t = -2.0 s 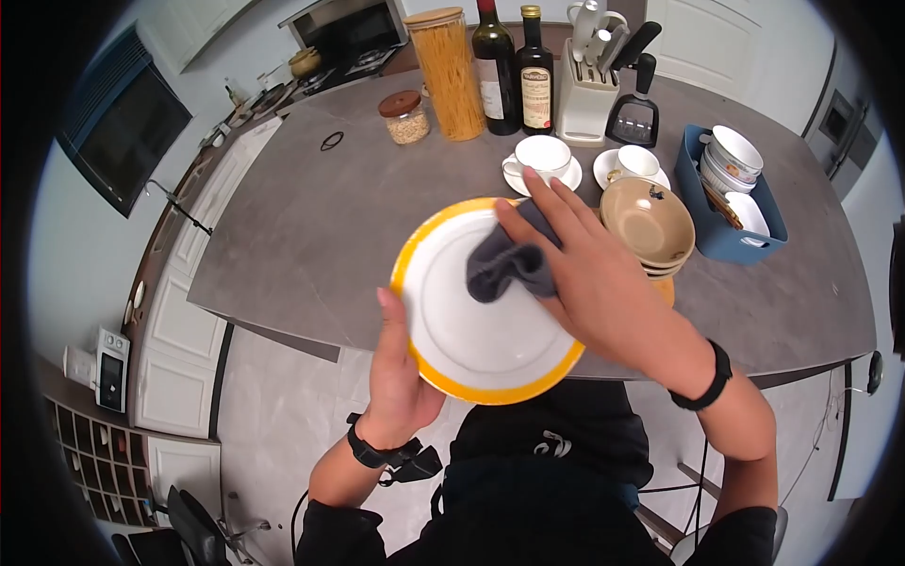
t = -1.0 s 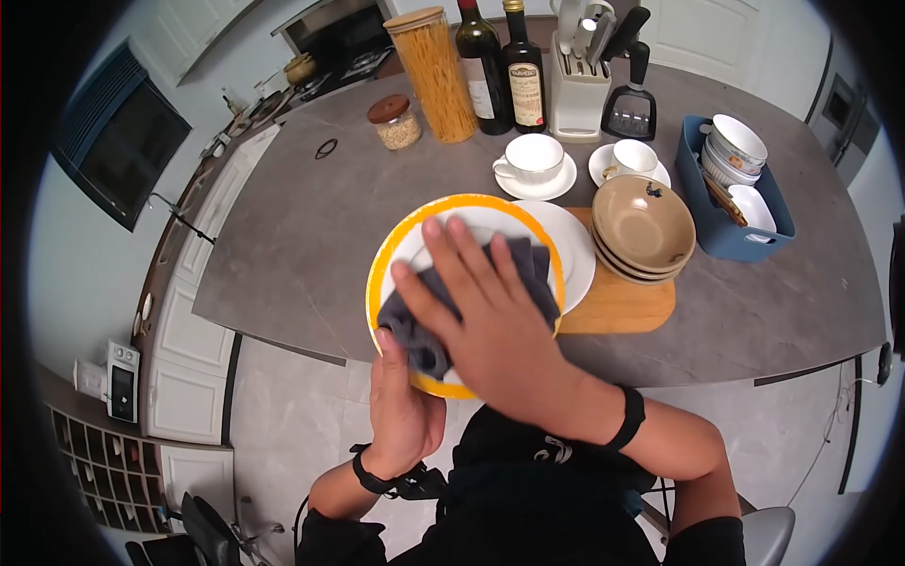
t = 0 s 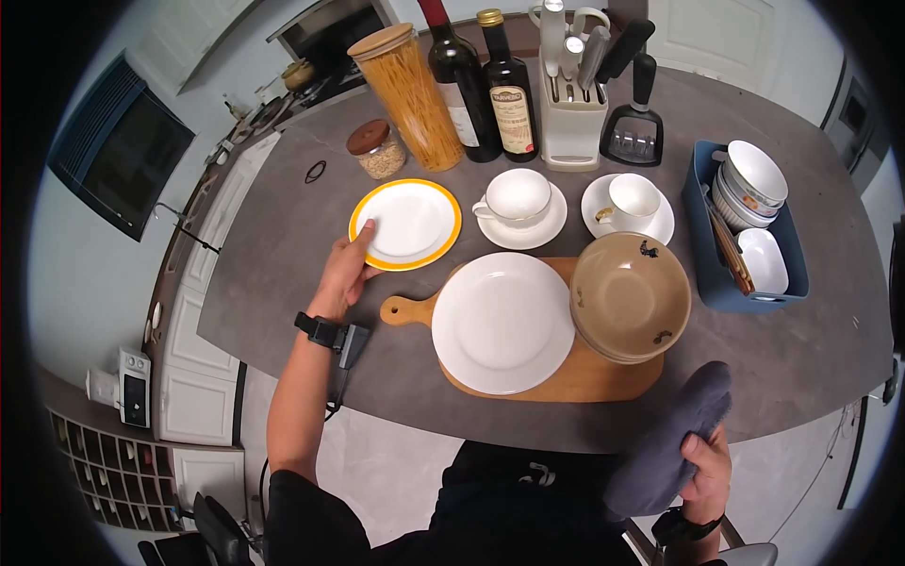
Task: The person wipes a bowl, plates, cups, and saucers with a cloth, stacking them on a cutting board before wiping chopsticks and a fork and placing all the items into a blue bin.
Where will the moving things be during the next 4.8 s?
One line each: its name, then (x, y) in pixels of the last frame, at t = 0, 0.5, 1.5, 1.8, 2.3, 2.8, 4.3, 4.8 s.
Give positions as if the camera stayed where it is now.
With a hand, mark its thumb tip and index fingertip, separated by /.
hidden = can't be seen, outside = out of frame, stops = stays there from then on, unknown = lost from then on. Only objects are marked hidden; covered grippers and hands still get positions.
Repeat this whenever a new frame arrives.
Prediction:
dark gray cloth: (670, 441) (708, 398) (706, 397) (705, 394) (707, 394) (707, 394) (709, 389) (713, 390)
white plate: (503, 323) (503, 323) (499, 306) (413, 237) (408, 221) (413, 230) (412, 232) hidden
white plate: hidden hidden hidden (503, 329) (503, 329) (503, 329) (397, 223) (411, 227)
left hand: (371, 219)/(384, 232) (393, 239)/(372, 236) (442, 287)/(428, 294) (355, 221)/(363, 233) (366, 212)/(367, 226) (378, 225)/(362, 229) (351, 218)/(353, 222) (371, 226)/(364, 231)
right hand: (686, 445)/(678, 401) (723, 389)/(722, 364) (720, 386)/(719, 364) (720, 386)/(718, 360) (721, 382)/(722, 357) (721, 382)/(724, 358) (746, 360)/(723, 347) (753, 365)/(732, 349)

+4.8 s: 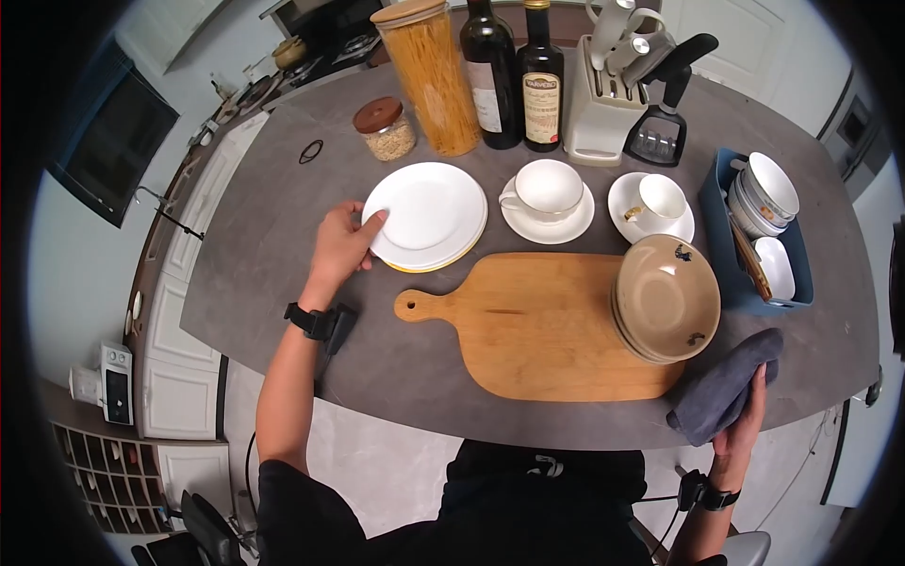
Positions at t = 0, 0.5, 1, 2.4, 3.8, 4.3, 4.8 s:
dark gray cloth: (724, 388) (671, 410) (520, 330) (525, 319) stops
tan bowl: (667, 297) (667, 297) (667, 297) (505, 181) (414, 201) (407, 213) (407, 213)
left hand: (384, 212)/(372, 217) (396, 227)/(377, 206) (486, 360)/(506, 319) (411, 173)/(419, 190) (374, 179)/(371, 206) (371, 176)/(364, 195) (494, 245)/(484, 231)
right hand: (765, 365)/(744, 350) (703, 405)/(702, 360) (614, 359)/(642, 271) (563, 162)/(569, 172) (439, 188)/(481, 199) (511, 213)/(547, 212) (702, 292)/(708, 296)

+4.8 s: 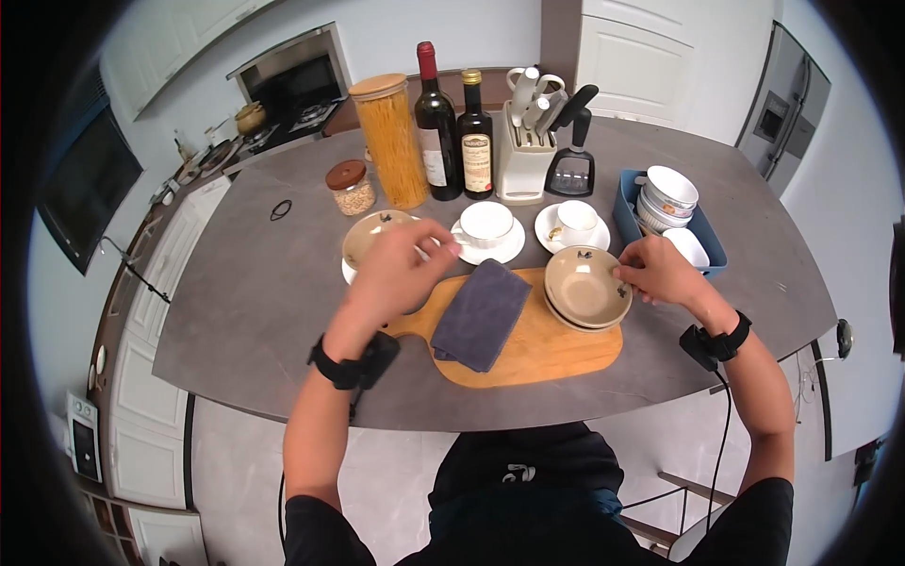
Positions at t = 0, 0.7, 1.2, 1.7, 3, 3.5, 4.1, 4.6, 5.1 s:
dark gray cloth: (481, 314) (481, 314) (481, 314) (481, 314) (481, 314) (481, 314) (481, 314) (487, 316) (556, 231)
tan bowl: (587, 286) (546, 270) (372, 229) (376, 236) stops
tan bowl: (584, 297) (584, 297) (584, 297) (584, 297) (383, 215) (378, 226) stops
left hand: (452, 251)/(443, 246) (502, 263)/(499, 254) (340, 226)/(343, 217) (339, 236)/(338, 230) (333, 208)/(341, 217) (343, 233)/(342, 220) (337, 235)/(322, 220) (480, 307)/(454, 308) (550, 212)/(547, 209)
right hand: (618, 273)/(625, 277) (591, 252)/(591, 259) (571, 281)/(560, 280) (611, 282)/(600, 282) (412, 204)/(407, 203) (410, 207)/(420, 202) (404, 222)/(420, 215) (545, 227)/(528, 232) (576, 218)/(534, 228)

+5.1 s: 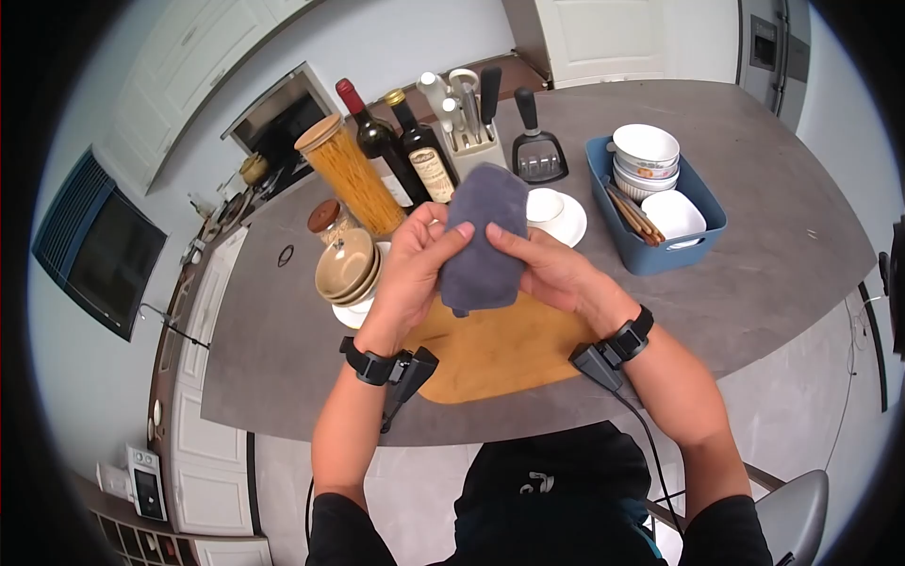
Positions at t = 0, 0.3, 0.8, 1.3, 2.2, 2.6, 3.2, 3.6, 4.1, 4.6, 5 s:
dark gray cloth: (484, 238) (518, 230) (526, 219) (414, 190) (465, 249) (464, 177) (472, 170) (511, 183) (493, 185) (483, 170) (486, 163)
wide white teacup: (446, 234) (446, 234) (460, 231) (432, 231) (421, 168) (411, 166) (416, 225) (456, 283) (464, 287) stops
white saucer: (447, 250) (447, 250) (447, 250) (447, 250) (447, 250) (447, 250) (447, 250) (447, 250) (447, 250) (459, 249) (458, 236)
left hand: (465, 222)/(465, 219) (444, 230)/(436, 230) (454, 237)/(454, 240) (436, 215)/(440, 189) (424, 200)/(430, 178) (429, 194)/(430, 176) (429, 261)/(448, 233) (477, 315)/(492, 299) (491, 312)/(501, 304) (428, 254)/(423, 246) (425, 230)/(425, 226)
right hand: (495, 221)/(471, 237) (515, 206)/(501, 216) (524, 200)/(515, 206) (431, 217)/(418, 175) (477, 184)/(444, 196) (486, 150)/(452, 159) (491, 147)/(451, 169) (540, 142)/(501, 150) (487, 166)/(478, 166) (472, 155)/(471, 158) (466, 169)/(473, 163)

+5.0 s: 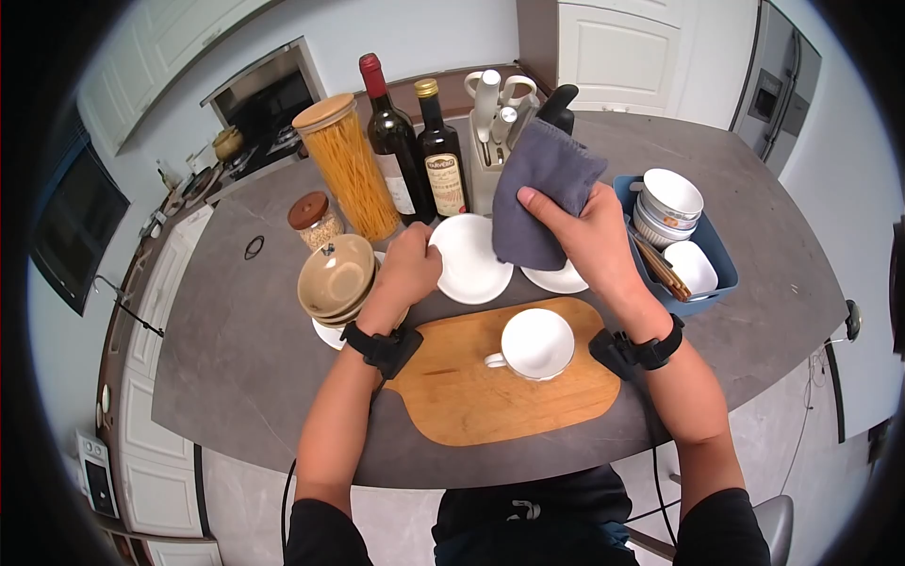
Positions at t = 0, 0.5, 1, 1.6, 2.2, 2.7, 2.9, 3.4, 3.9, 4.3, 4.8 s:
dark gray cloth: (544, 192) (495, 219) (536, 192) (471, 244) (610, 147) (497, 239) (531, 263) (541, 182) (582, 203) (620, 181) (627, 179)
white saucer: (471, 259) (516, 276) (521, 258) (483, 224) (480, 232) (459, 211) (442, 193) (510, 267) (453, 223) (464, 261) (461, 265)
left hand: (436, 247)/(433, 242) (486, 249)/(508, 218) (465, 199)/(538, 203) (357, 170)/(481, 178) (406, 168)/(480, 184) (411, 170)/(458, 171) (395, 166)/(423, 154) (469, 197)/(479, 211) (409, 192)/(413, 197) (437, 243)/(436, 242) (429, 267)/(427, 242)
right hand: (525, 196)/(526, 188) (535, 227)/(526, 191) (573, 197)/(563, 151) (526, 269)/(474, 238) (649, 173)/(641, 121) (545, 235)/(522, 203) (544, 231)/(534, 197) (556, 182)/(532, 163) (581, 174)/(576, 192) (629, 153)/(613, 165) (633, 150)/(616, 157)

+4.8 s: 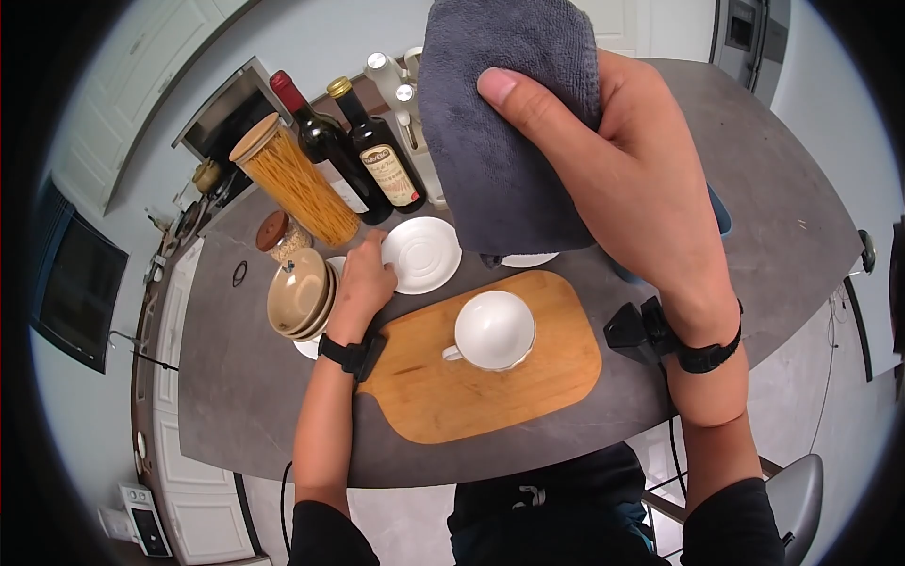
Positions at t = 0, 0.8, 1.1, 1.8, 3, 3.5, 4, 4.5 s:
dark gray cloth: (509, 130) (510, 131) (505, 126) (510, 131) (559, 75) (368, 212) (415, 164) (511, 206)
wide white teacup: (495, 330) (498, 319) (411, 239) (415, 242) (408, 242) (408, 242) (408, 242) hidden
small white cup: hidden hidden hidden hidden (522, 216) (505, 206) (470, 188) (437, 170)
left hand: (388, 263)/(383, 238) (496, 363)/(507, 285) (425, 271)/(408, 203) (426, 272)/(408, 212) (511, 242)/(511, 227) (408, 220)/(410, 185) (439, 241)/(448, 210) (423, 234)/(449, 197)
right hand: (496, 92)/(496, 106) (487, 67)/(476, 87) (488, 69)/(476, 93) (485, 68)/(478, 92) (576, 22)/(553, 43) (436, 202)/(383, 160) (473, 128)/(447, 156) (481, 112)/(496, 166)

